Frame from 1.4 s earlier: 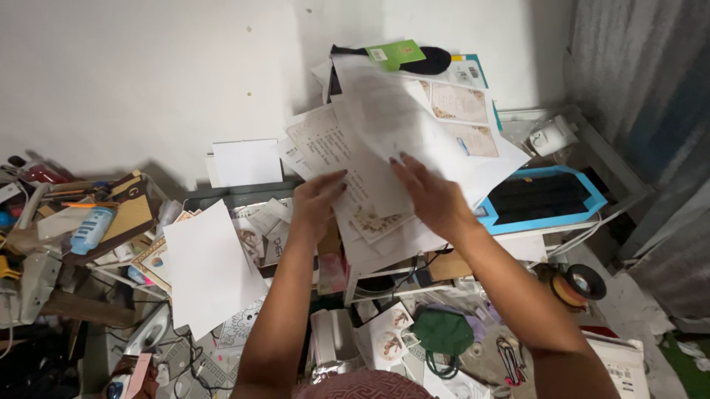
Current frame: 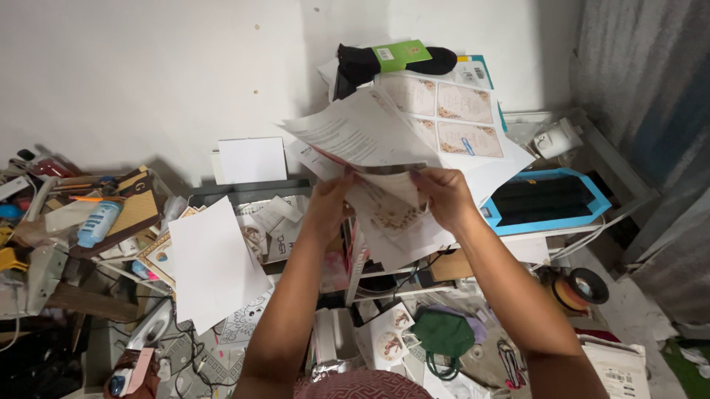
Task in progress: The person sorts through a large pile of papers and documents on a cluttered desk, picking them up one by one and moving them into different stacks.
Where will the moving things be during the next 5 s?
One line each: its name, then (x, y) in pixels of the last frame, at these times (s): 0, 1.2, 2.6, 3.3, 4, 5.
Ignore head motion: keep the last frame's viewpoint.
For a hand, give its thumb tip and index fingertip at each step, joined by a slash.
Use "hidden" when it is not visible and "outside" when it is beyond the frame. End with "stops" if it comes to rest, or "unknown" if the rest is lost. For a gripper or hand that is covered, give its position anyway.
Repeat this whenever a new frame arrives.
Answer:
stack of printed papers: (372, 177) (377, 169) (383, 166) (361, 192) (357, 187) (360, 201)
sheet of four floral invitations: (439, 117) (439, 117) (439, 117) (439, 117) (464, 125) (394, 161)
left hand: (348, 173)/(361, 181) (348, 173)/(367, 179) (353, 174)/(367, 178) (320, 181)/(321, 180) (312, 177)/(318, 171) (337, 196)/(313, 176)
right hand: (415, 177)/(410, 179) (380, 195)/(380, 179) (375, 211)/(362, 185) (467, 170)/(489, 132) (499, 160)/(497, 154) (417, 213)/(410, 200)

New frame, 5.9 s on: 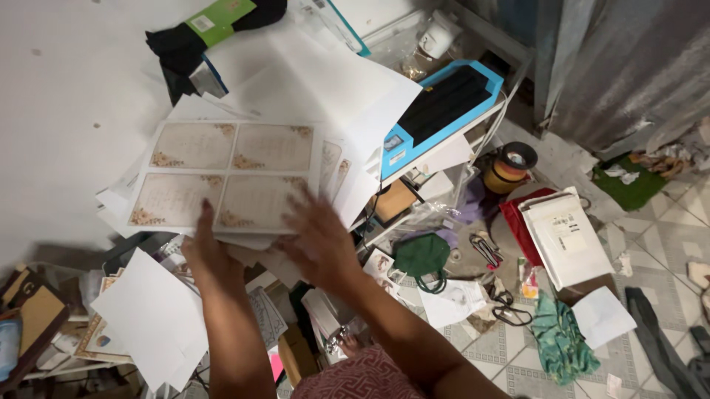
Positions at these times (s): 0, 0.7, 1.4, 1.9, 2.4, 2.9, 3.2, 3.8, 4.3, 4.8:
stack of printed papers: (238, 194) (229, 169) (17, 255) (241, 212) (308, 227) (265, 168) (225, 173) outside outside outside
sheet of four floral invitations: (226, 175) (212, 152) outside (157, 192) (265, 194) (225, 138) (177, 158) outside outside outside
blank off-white sheet: (344, 94) (344, 94) (333, 111) (368, 18) (208, 152) (286, 218) (247, 221) (180, 268) (194, 294) (206, 296)
left hand: (209, 206)/(209, 193) (222, 200)/(204, 190) (12, 304)/(9, 270) (188, 220)/(188, 204) (260, 203)/(256, 193) (258, 210)/(256, 200) (222, 241)/(198, 232) outside outside outside
right hand: (276, 245)/(284, 217) (378, 224)/(389, 193) (334, 135)/(336, 132) (429, 3)/(423, 20) (387, 212)/(351, 179) (401, 252)/(388, 232) (364, 240)/(374, 217) (252, 263)/(257, 259) (251, 286)/(255, 279) (251, 283)/(262, 284)

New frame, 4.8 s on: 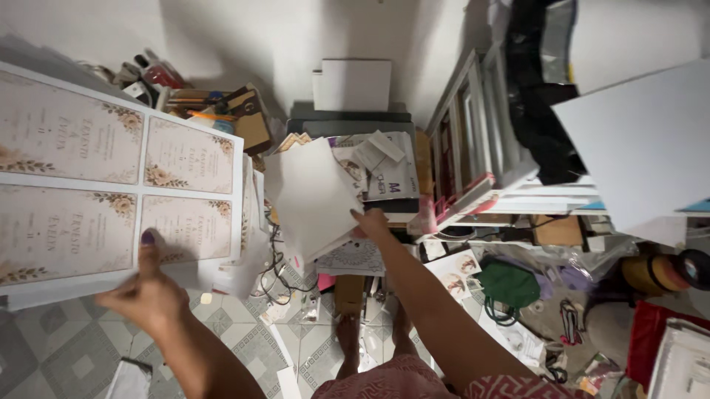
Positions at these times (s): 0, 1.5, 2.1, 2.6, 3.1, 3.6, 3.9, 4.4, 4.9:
stack of printed papers: (133, 199) (289, 121) (412, 168) (325, 128) (46, 251) (126, 292) (188, 226) (286, 122) (298, 132)
sheet of four floral invitations: (139, 190) (310, 113) (330, 93) (311, 63) (0, 250) (78, 277) (162, 205) (302, 107) (316, 115)
blank off-white sheet: (315, 199) hidden (292, 288) (292, 288) (292, 288) hidden hidden hidden hidden
blank white sheet: (638, 142) outside (474, 117) (333, 185) (278, 178) (315, 199) (316, 214) hidden hidden
plain white paper: (641, 42) (641, 42) (641, 42) (641, 42) (641, 42) (641, 42) (641, 42) (611, 93) (620, 83)
left hand: (148, 245)/(115, 260) (307, 178)/(271, 152) (406, 167)/(381, 140) (337, 144)/(313, 136) (44, 298)/outside (117, 288)/(63, 317) (189, 214)/(152, 212) (289, 175)/(273, 159) (305, 182)/(281, 151)
right hand: (353, 212)/(359, 218) outside (567, 269)/(565, 253) (462, 235)/(440, 196) (346, 184)/(352, 175) (364, 200)/(375, 200) (400, 202)/(403, 192) (569, 169)/(579, 148) (549, 142)/(580, 129)

